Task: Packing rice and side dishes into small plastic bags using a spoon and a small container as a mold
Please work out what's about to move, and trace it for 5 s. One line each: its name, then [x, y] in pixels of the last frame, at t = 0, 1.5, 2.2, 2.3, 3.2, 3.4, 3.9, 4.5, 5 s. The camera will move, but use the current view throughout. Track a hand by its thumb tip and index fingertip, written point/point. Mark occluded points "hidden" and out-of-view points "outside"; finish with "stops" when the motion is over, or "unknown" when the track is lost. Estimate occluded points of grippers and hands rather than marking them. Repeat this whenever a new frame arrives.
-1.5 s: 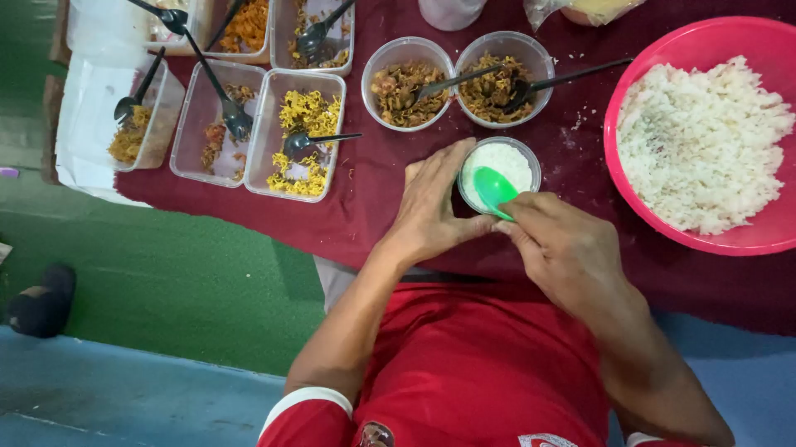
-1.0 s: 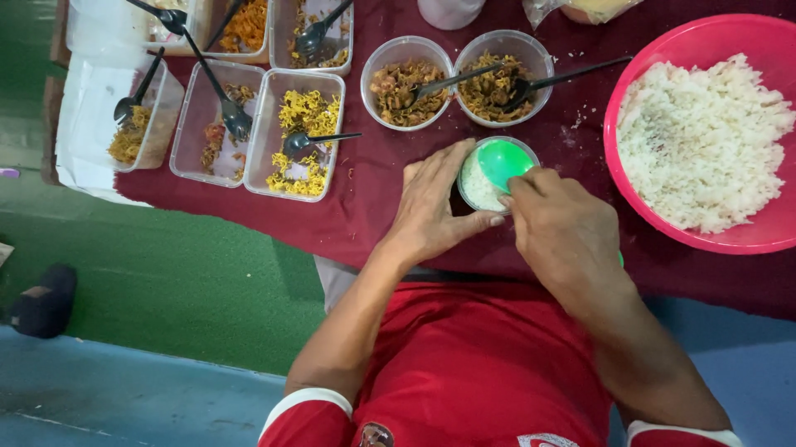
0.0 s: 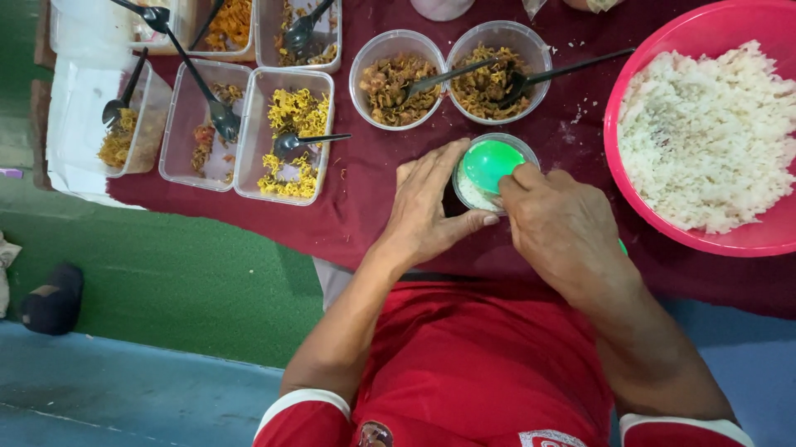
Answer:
green plastic spoon: [495, 168] [496, 164] [493, 164] [494, 164] [483, 191] [506, 169] [487, 166] stops
right hand: [513, 196]/[517, 204] [506, 192]/[507, 190] [510, 193]/[513, 202] [512, 192]/[514, 203] [484, 225]/[479, 207] [501, 202]/[503, 183] [498, 200]/[496, 183] [496, 196]/[507, 198] [498, 193]/[500, 183]

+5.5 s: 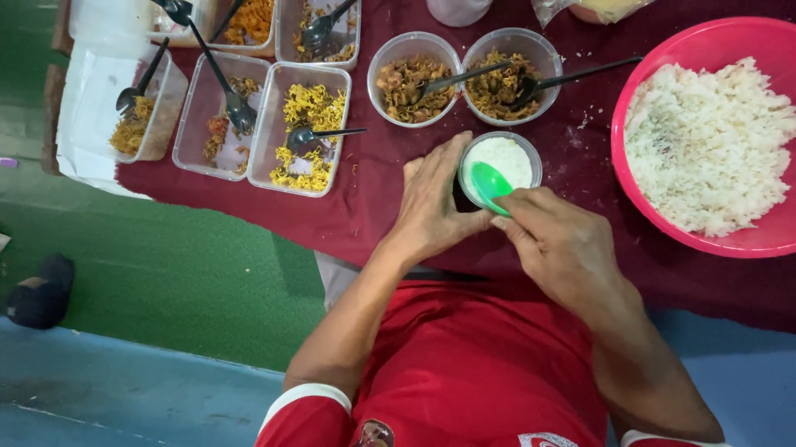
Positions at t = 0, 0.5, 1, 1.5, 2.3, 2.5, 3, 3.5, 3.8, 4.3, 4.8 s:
green plastic spoon: [493, 189] [507, 162] [501, 162] [500, 163] [505, 160] [492, 180] [503, 164] [496, 165] [496, 164] [496, 162] [496, 174]
right hand: [493, 219]/[489, 201] [510, 190]/[513, 175] [515, 187]/[519, 198] [517, 192]/[521, 204] [508, 189]/[503, 177] [489, 213]/[490, 192] [512, 196]/[510, 180] [507, 191]/[516, 201] [511, 188]/[515, 198] [508, 191]/[516, 195] [496, 205]/[491, 186]

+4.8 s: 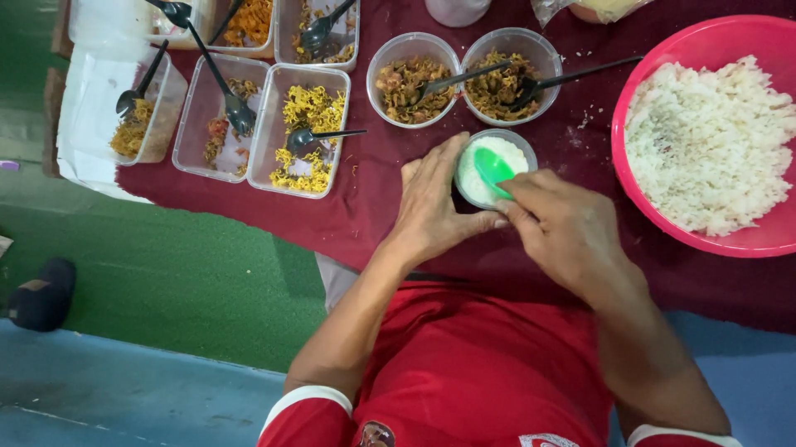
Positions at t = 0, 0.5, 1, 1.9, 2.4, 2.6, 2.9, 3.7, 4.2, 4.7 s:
right hand: [496, 206]/[491, 186] [514, 198]/[503, 184] [514, 200]/[510, 192] [517, 196]/[520, 204] [513, 192]/[504, 182] [507, 199]/[502, 183] [508, 202]/[505, 185] [509, 190]/[517, 199] [508, 190]/[517, 200] [507, 192]/[505, 184]

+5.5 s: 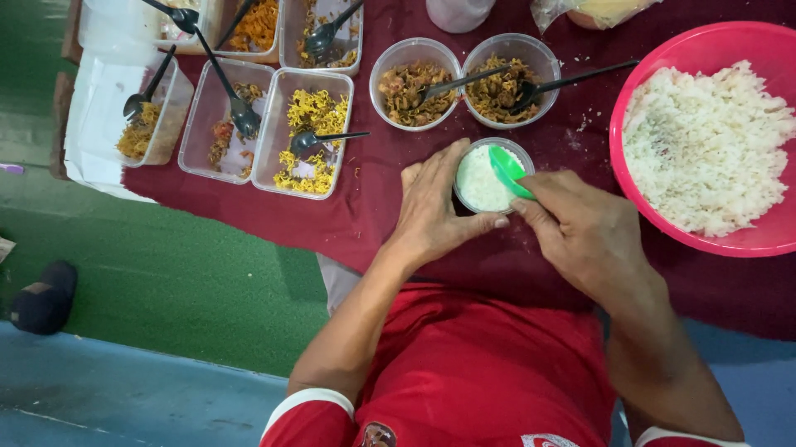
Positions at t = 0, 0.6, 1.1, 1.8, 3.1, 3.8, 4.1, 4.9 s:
green plastic spoon: [510, 173] [505, 171] [497, 171] [505, 170] [491, 198] [498, 178] stops
left hand: [504, 229]/[468, 143] [504, 229]/[468, 143] [503, 226]/[473, 146] [504, 232]/[482, 150] [501, 246]/[480, 150] [503, 242]/[479, 151] stops
right hand: [516, 199]/[511, 186] [510, 195]/[505, 180] [504, 196]/[501, 182] [514, 199]/[515, 188] [498, 228]/[494, 212] [507, 207]/[504, 192] [507, 205]/[508, 199] [507, 201]/[503, 195]

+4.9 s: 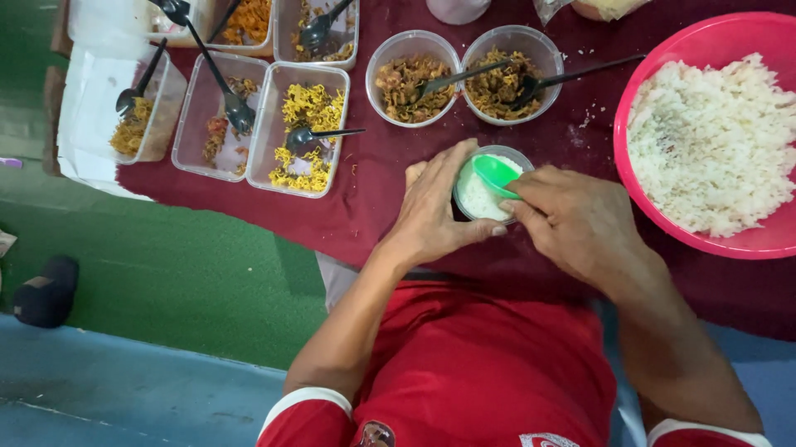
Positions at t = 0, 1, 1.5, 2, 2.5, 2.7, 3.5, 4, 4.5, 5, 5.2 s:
green plastic spoon: [498, 176] [496, 174] [491, 175] [493, 172] [494, 196] [509, 176] [494, 173] [494, 172] [499, 193] [516, 165] [509, 162]
small round clear container of rice: [494, 185] [490, 185] [488, 185] [489, 182] [495, 181] [493, 181] [491, 180] [492, 179] [504, 173] stops
left hand: [502, 239]/[476, 143] [501, 242]/[475, 147] [500, 237]/[477, 147] [500, 233]/[475, 147] [500, 236]/[470, 143] [501, 235]/[472, 146] [500, 233]/[474, 146] [500, 230]/[473, 145] [501, 233]/[469, 142] [503, 222]/[473, 144] [501, 219]/[473, 143]
right hand: [507, 200]/[503, 194] [507, 204]/[508, 197] [503, 203]/[509, 206] [502, 203]/[503, 196] [495, 224]/[490, 209] [511, 207]/[512, 193] [504, 195]/[515, 202] [505, 199]/[503, 195] [499, 222]/[497, 207] [516, 196]/[520, 180] [513, 193]/[519, 180]

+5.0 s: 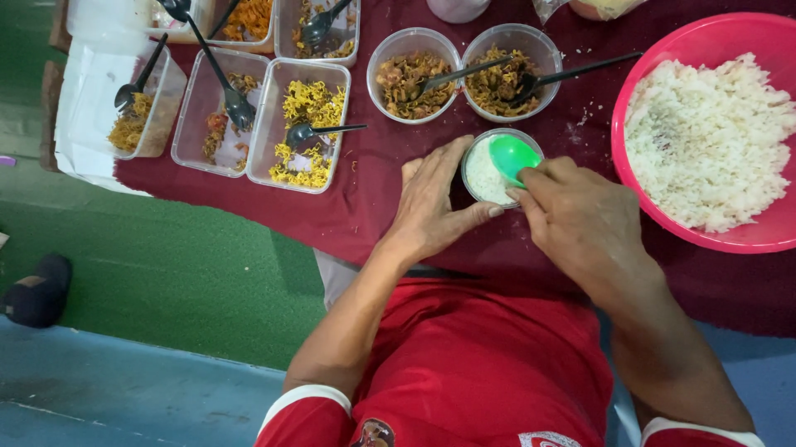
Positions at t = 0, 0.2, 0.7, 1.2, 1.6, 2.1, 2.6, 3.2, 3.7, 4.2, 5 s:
green plastic spoon: [515, 160] [508, 157] [503, 156] [503, 153] [481, 189] [498, 166] [487, 165] [486, 165] [492, 163] [503, 179] [490, 164]
small round clear container of rice: [502, 168] [503, 167] [502, 165] [501, 160] [489, 173] stops
right hand: [515, 191]/[519, 176] [512, 188]/[518, 176] [514, 182]/[526, 190] [510, 181]/[514, 176] [485, 215]/[480, 204] [499, 194]/[501, 176] [495, 193]/[504, 195] [501, 193]/[504, 195] [492, 192]/[495, 177] [503, 208]/[503, 193] [502, 192]/[509, 195]

